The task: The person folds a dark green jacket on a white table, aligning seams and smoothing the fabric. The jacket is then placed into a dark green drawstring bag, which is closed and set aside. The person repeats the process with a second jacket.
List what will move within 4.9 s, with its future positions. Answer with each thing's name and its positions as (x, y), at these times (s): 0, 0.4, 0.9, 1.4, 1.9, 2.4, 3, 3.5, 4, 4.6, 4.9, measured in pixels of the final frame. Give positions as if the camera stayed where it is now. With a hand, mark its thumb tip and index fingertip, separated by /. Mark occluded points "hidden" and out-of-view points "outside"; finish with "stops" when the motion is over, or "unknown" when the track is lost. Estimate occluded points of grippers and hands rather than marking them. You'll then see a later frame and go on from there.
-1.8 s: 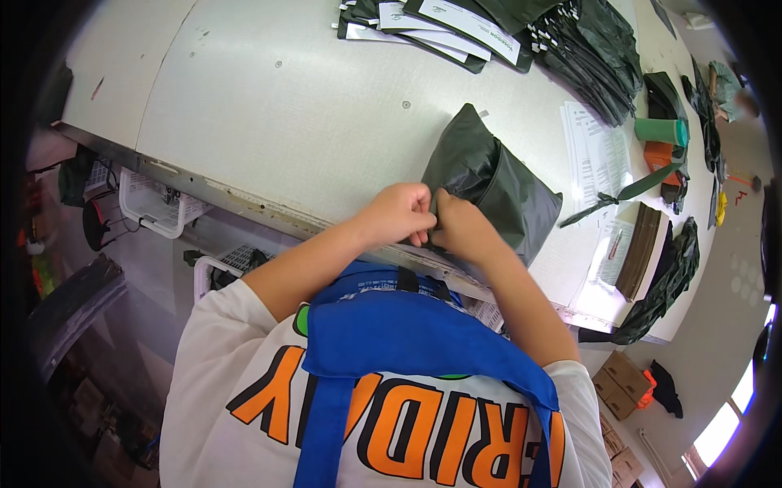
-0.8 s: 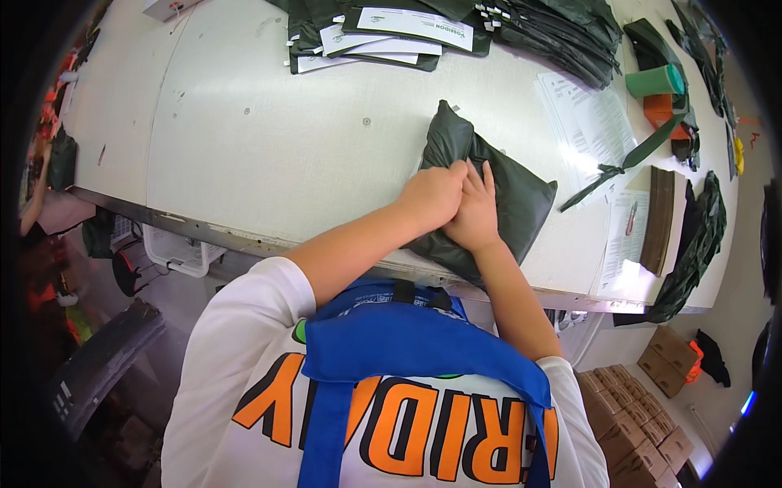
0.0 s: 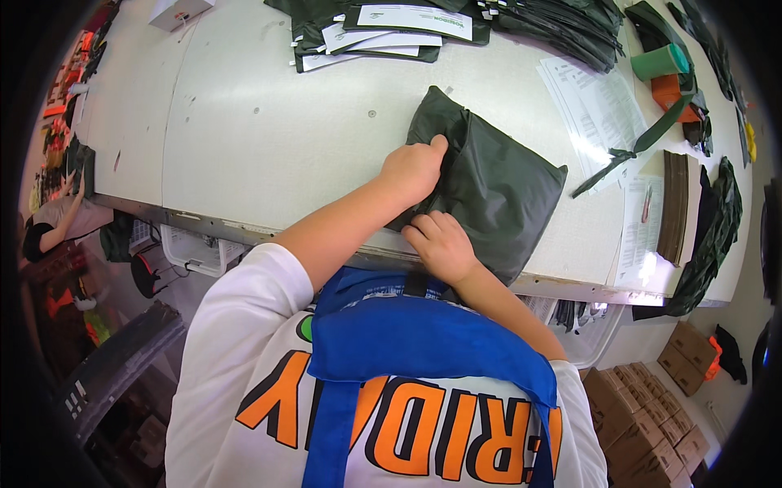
dark green packed pouch with printed label: (484, 185) (477, 185) (448, 176) (443, 177) (447, 182) (451, 192) (451, 200) (466, 191) (459, 190) (554, 365) (570, 365)
left hand: (430, 164)/(430, 154) (435, 162)/(428, 156) (399, 215)/(393, 208) (398, 212)/(392, 205) (400, 239)/(392, 236) (394, 252)/(386, 249) (404, 238)/(398, 232) (457, 207)/(451, 154) (418, 170)/(402, 138) (500, 399)/(537, 369) (517, 343)/(521, 327)
right hand: (416, 242)/(412, 234) (417, 230)/(416, 224) (404, 213)/(409, 210) (400, 207)/(404, 208) (423, 183)/(431, 182) (443, 140)/(449, 142) (454, 161)/(469, 139) (471, 199)/(504, 173) (463, 193)/(492, 165) (547, 401)/(570, 386) (573, 387)/(576, 381)

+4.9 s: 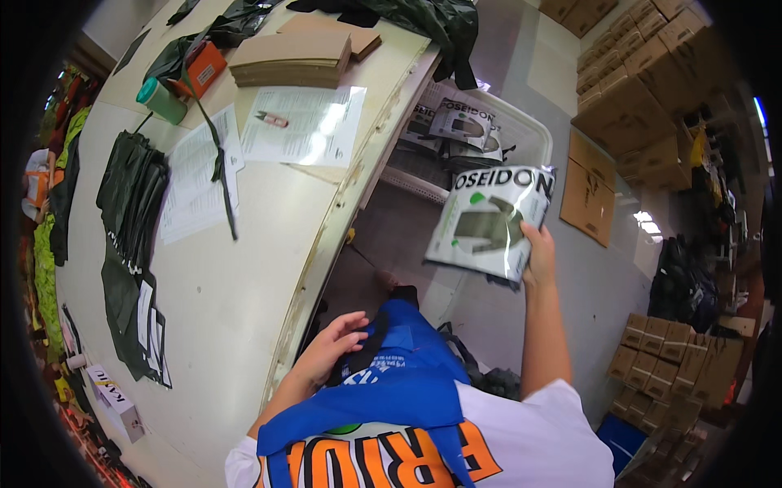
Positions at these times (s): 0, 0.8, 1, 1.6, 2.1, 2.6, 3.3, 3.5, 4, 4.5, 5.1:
dark green hooded rain jacket: hidden hidden hidden (394, 443) (372, 481) outside (91, 353) (112, 305) (132, 305) (122, 345) (149, 352)
left hand: (359, 337)/(364, 315) (355, 398)/(348, 396) (383, 417)/(380, 422) (410, 439)/(409, 435) (379, 480)/(373, 473) (370, 485)/(365, 479) unknown
right hand: (523, 225)/(522, 213) (365, 346)/(361, 332) (343, 365)/(339, 357) (330, 407)/(329, 399) (363, 476)/(367, 465) outside (154, 349)/(148, 341) (173, 307)/(180, 296) (138, 272)/(139, 248) (188, 426)/(187, 423) (199, 359)/(205, 345)

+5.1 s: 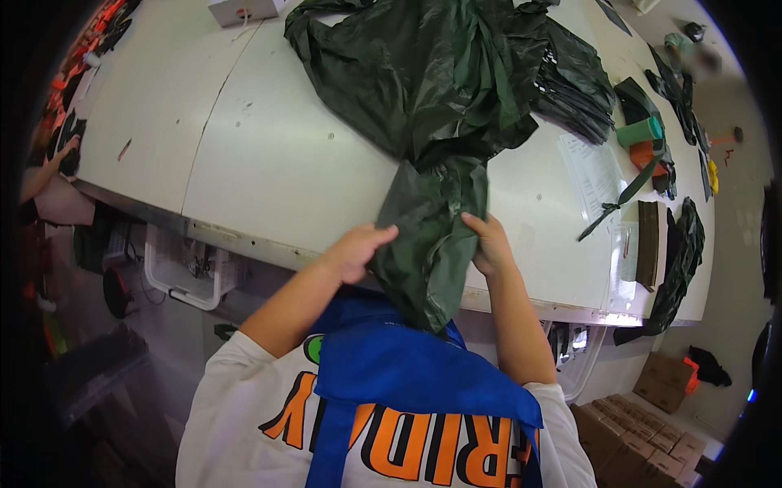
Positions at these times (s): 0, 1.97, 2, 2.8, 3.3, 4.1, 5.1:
dark green hooded rain jacket: (422, 104) (444, 141) (443, 142) (453, 147) (465, 155) (451, 157) (456, 165)
left hand: (392, 224)/(403, 233) (402, 269)/(425, 255) (402, 269)/(422, 256) (409, 265)/(394, 233) (384, 240)/(388, 220) (455, 314)/(465, 296) (394, 272)/(375, 252)
right hand: (469, 213)/(466, 205) (550, 236)/(548, 230) (550, 235)/(548, 232) (471, 291)/(486, 264) (493, 298)/(494, 284) (545, 257)/(551, 234) (445, 301)/(455, 269)

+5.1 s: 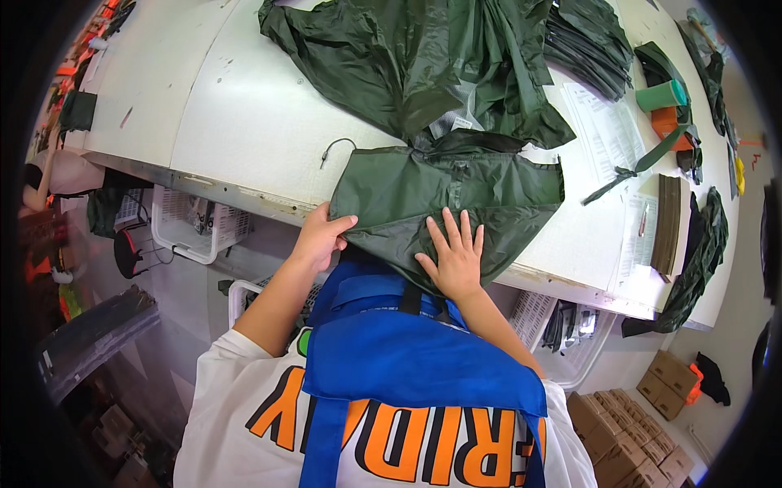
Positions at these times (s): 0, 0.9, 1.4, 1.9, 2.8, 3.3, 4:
dark green hooded rain jacket: (434, 104) (426, 102) (436, 96) (446, 119) (447, 128) (441, 118) (423, 109)
small red thread snips: (643, 223) (643, 223) (643, 223) (647, 220) (479, 162) (484, 136) (430, 93)
left hand: (356, 218)/(343, 197) (447, 229)/(454, 196) (449, 178)/(447, 151) (450, 179)/(441, 171) (458, 185)/(457, 176) (454, 189)/(456, 167) (403, 140)/(400, 139)
right hand: (419, 257)/(432, 221) (495, 226)/(497, 190) (536, 199)/(538, 191) (640, 224)/(646, 223) (478, 182)/(489, 171) (476, 151)/(487, 140) (437, 111)/(449, 97)

